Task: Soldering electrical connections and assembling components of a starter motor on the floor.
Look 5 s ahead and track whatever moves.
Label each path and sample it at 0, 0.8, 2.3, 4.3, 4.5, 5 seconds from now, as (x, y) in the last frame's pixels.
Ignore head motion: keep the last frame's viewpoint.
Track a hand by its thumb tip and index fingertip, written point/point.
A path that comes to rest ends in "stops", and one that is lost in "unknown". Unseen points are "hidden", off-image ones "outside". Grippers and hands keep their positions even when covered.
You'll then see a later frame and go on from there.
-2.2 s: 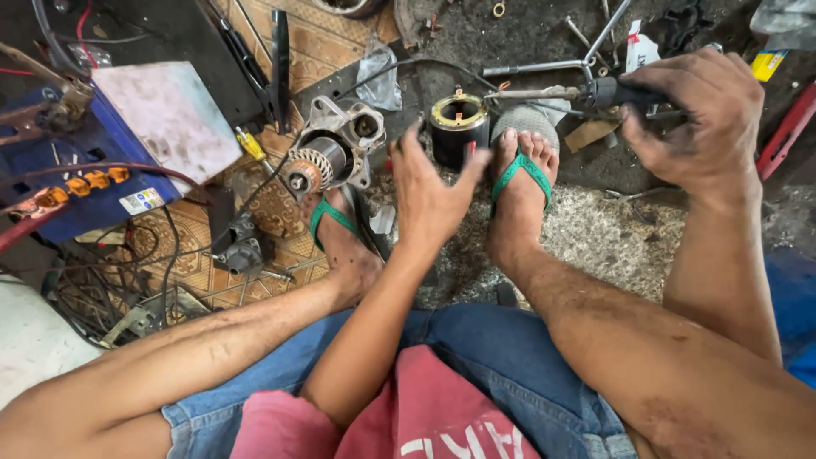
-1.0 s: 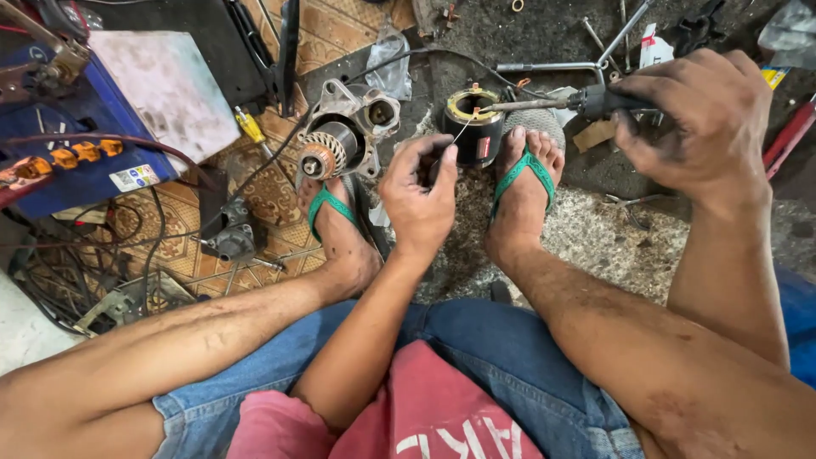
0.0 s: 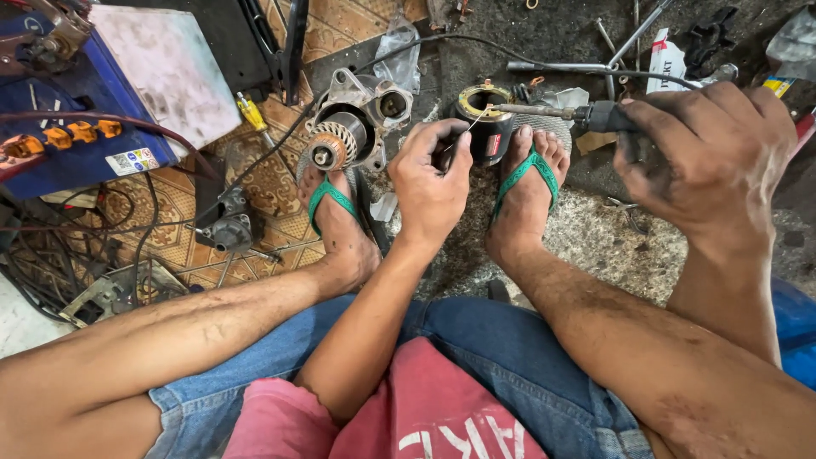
soldering iron with dark handle: (600, 116) (593, 128) (600, 125) (585, 62) stops
small red spool of solder wire: (445, 152) (462, 164) hidden outside (470, 10) (472, 39)
left hand: (465, 137)/(464, 127) (507, 154)/(433, 127) (506, 148)/(448, 127) (479, 22)/(468, 1) (473, 29)/(456, 36) (475, 44)/(448, 55)
right hand: (617, 124)/(629, 108) (606, 137)/(624, 124) (612, 143)/(628, 121) (608, 63)/(607, 47) stops

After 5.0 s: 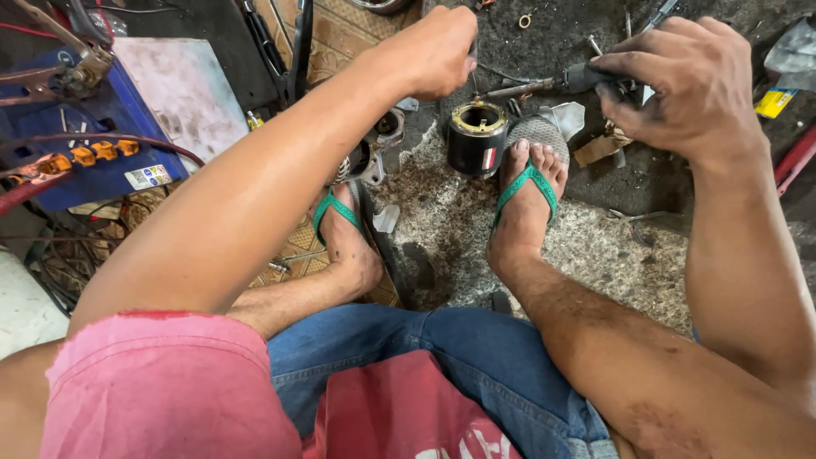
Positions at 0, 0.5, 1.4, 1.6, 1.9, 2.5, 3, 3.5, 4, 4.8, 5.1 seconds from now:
small red spool of solder wire: (471, 57) (469, 57) (443, 19) (408, 12) (329, 8) (198, 163) (358, 269) (404, 260) (417, 155) (420, 134) (422, 147)
left hand: (475, 62)/(447, 73) (473, 63)/(445, 76) (455, 38)/(444, 26) (426, 31)/(424, 23) (360, 9)/outside (244, 164)/(245, 143) (385, 265)/(389, 259) (424, 254)/(422, 251) (429, 150)/(432, 153) (432, 128)/(413, 122) (433, 142)/(435, 139)

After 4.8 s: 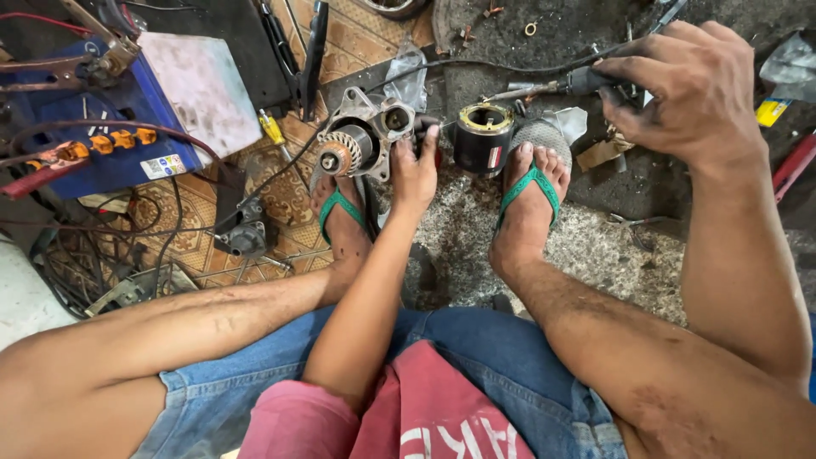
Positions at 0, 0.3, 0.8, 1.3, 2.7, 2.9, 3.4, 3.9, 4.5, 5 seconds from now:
soldering iron with dark handle: (581, 82) (583, 84) (580, 82) (577, 75) (634, 61) (636, 72) (639, 75) (636, 76) (632, 88) (627, 106)
small red spool of solder wire: (422, 134) (424, 147) (411, 139) (417, 143) hidden (425, 151) (425, 151) (436, 144) (452, 135) (428, 133)
left hand: (434, 128)/(416, 124) (434, 142)/(437, 140) (420, 129)/(422, 130) (429, 134)/(398, 124) (508, 158)/(457, 120) (523, 162)/(452, 115) (507, 155)/(457, 110) (513, 146)/(461, 126) (483, 120)/(466, 117) (442, 127)/(429, 110)
right hand: (597, 85)/(607, 63) (602, 89)/(607, 69) (601, 83)/(609, 64) (596, 77)/(601, 62) (649, 77)/(659, 59) (649, 90)/(661, 71) (652, 92)/(663, 75) (649, 91)/(660, 72) (644, 107)/(655, 85) (647, 119)/(658, 99)

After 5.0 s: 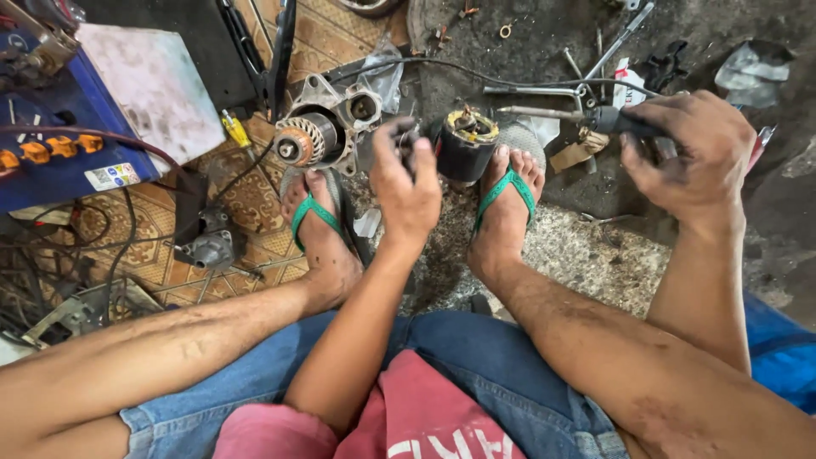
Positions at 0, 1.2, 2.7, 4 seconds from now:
soldering iron with dark handle: (603, 120) (578, 131) stops
small red spool of solder wire: (408, 145) (431, 173) (433, 177) (437, 177)
left hand: (424, 140)/(409, 122) (457, 162)/(453, 158) stops
right hand: (622, 134)/(631, 113) (596, 137)/(603, 126) (601, 137)/(606, 118) (594, 133)/(598, 121)

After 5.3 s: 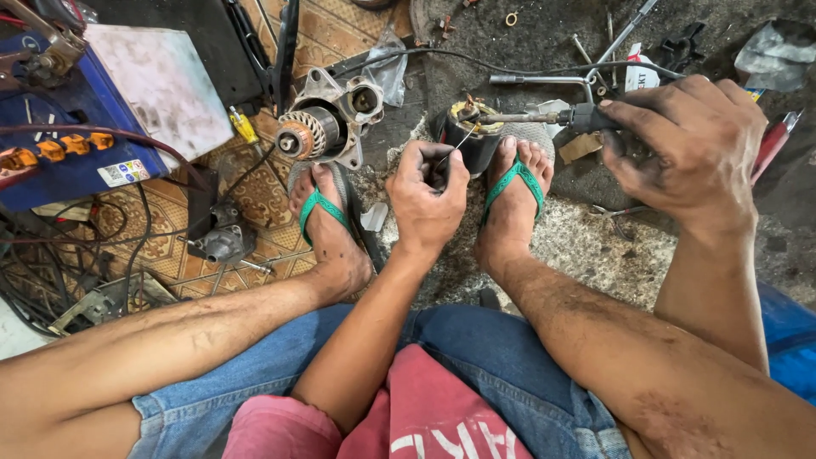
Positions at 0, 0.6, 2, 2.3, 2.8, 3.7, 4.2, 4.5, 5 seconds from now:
soldering iron with dark handle: (584, 117) (607, 103) (576, 107) stops
small red spool of solder wire: (437, 170) (435, 168) (436, 110) (435, 109) (436, 108) (429, 110) stops
left hand: (457, 154)/(448, 157) (455, 153)/(445, 155) (454, 94)/(456, 92) (455, 97)/(456, 95) (456, 96)/(455, 95) (448, 97)/(449, 98) stops
right hand: (603, 119)/(607, 108) (626, 121)/(636, 101) (590, 120)/(601, 102) (588, 125)/(603, 104) (591, 122)/(602, 102) (588, 122)/(600, 103) (591, 123)/(602, 103) (591, 126)/(604, 102) (591, 119)/(601, 101)

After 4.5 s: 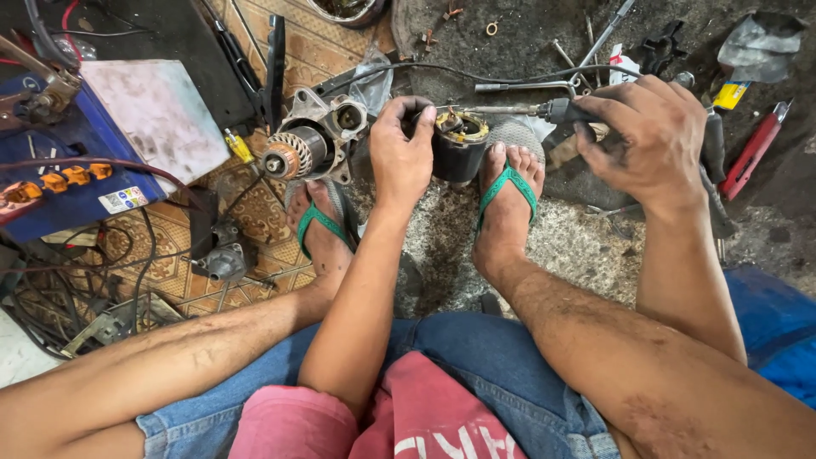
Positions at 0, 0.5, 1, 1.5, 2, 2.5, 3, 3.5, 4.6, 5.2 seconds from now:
soldering iron with dark handle: (560, 111) (556, 111) (552, 108) (555, 113) (556, 111) (558, 99) (577, 97) (585, 95) (570, 137) (566, 138)
small red spool of solder wire: (412, 122) (412, 124) (409, 130) (407, 136) (404, 147) hidden hidden hidden (425, 168) (427, 161)
left hand: (430, 110)/(430, 109) (430, 111)/(430, 110) (427, 115)/(427, 115) (423, 123)/(423, 121) (416, 133)/(416, 130) (472, 158)/(422, 132) (487, 162)/(430, 129) (485, 160)/(424, 132) (439, 151)/(439, 145) (442, 144)/(443, 139)
right hand: (571, 130)/(583, 106) (571, 123)/(581, 105) (568, 117)/(576, 102) (568, 122)/(576, 105) (572, 119)/(579, 105) (570, 110)/(581, 96) (592, 108)/(601, 93) (602, 111)/(613, 97) (584, 155)/(594, 133) (581, 151)/(588, 133)

